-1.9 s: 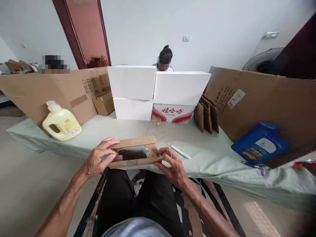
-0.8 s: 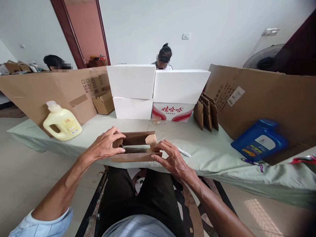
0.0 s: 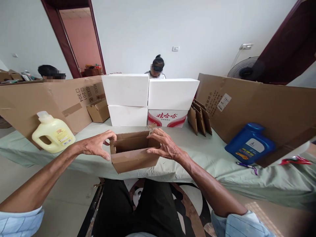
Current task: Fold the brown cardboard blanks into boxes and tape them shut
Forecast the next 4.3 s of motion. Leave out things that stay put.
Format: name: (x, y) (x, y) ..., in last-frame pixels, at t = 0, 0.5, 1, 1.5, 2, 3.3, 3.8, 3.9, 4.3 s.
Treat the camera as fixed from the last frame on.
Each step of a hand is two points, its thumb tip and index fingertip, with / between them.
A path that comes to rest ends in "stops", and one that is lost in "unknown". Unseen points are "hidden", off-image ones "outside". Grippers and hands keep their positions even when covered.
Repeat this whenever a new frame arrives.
small brown cardboard box: (134, 152) (135, 150) (135, 147) (139, 145) (136, 147) (209, 122) stops
left hand: (112, 157)/(115, 144) (115, 147)/(107, 137) (119, 135)/(109, 130) (121, 130)/(113, 126) (118, 129)/(111, 125) unknown
right hand: (147, 152)/(146, 140) (146, 144)/(146, 138) (151, 138)/(152, 131) (154, 148)/(151, 148) (158, 161)/(160, 163) (207, 129)/(212, 128) (208, 131)/(212, 130) (208, 131)/(212, 130) (213, 130)/(213, 129)

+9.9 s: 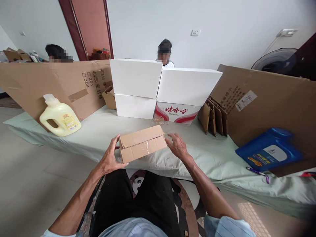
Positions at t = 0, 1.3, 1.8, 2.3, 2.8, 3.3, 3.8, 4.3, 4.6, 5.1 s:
small brown cardboard box: (143, 144) (142, 147) (141, 146) (140, 143) (141, 148) (138, 149) (135, 152) stops
white utility knife: (169, 136) (153, 148) (148, 144) (179, 135) (183, 143) (193, 162) stops
left hand: (128, 162)/(120, 134) (128, 163)/(122, 133) (127, 162)/(121, 132) (124, 160)/(118, 131) (123, 161)/(118, 132) (123, 160)/(118, 132) (122, 160)/(116, 142) (120, 150)/(123, 139) (120, 144)/(123, 137) (128, 147)/(124, 152)
right hand: (164, 137)/(165, 139) (158, 149)/(157, 150) (154, 143)/(160, 148) (182, 138)/(183, 141) (172, 144)/(169, 139) (156, 150)/(153, 143) (144, 147)/(147, 150) (144, 145)/(148, 152) (146, 155)/(148, 158) (144, 159)/(150, 161)

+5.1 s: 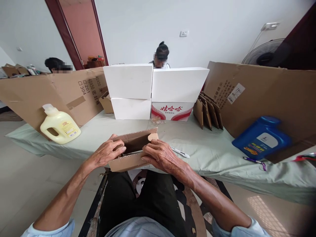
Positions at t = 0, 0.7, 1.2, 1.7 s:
small brown cardboard box: (132, 151) (131, 147) stops
left hand: (125, 146)/(122, 152) (120, 147)/(120, 146) (108, 143)/(108, 137) (116, 158)/(109, 136)
right hand: (141, 156)/(147, 158) (141, 149)/(151, 152) (144, 145)/(153, 148) (147, 142)/(153, 141)

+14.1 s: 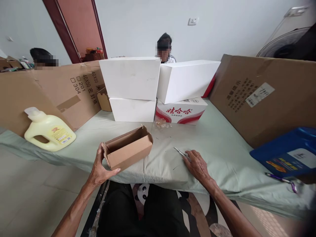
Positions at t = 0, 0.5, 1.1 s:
small brown cardboard box: (128, 149) (137, 157) (146, 155)
left hand: (118, 166)/(100, 143) (117, 156)/(117, 144) (121, 159)/(121, 142)
right hand: (183, 155)/(183, 155) (161, 172)/(161, 148) (165, 144)/(162, 140)

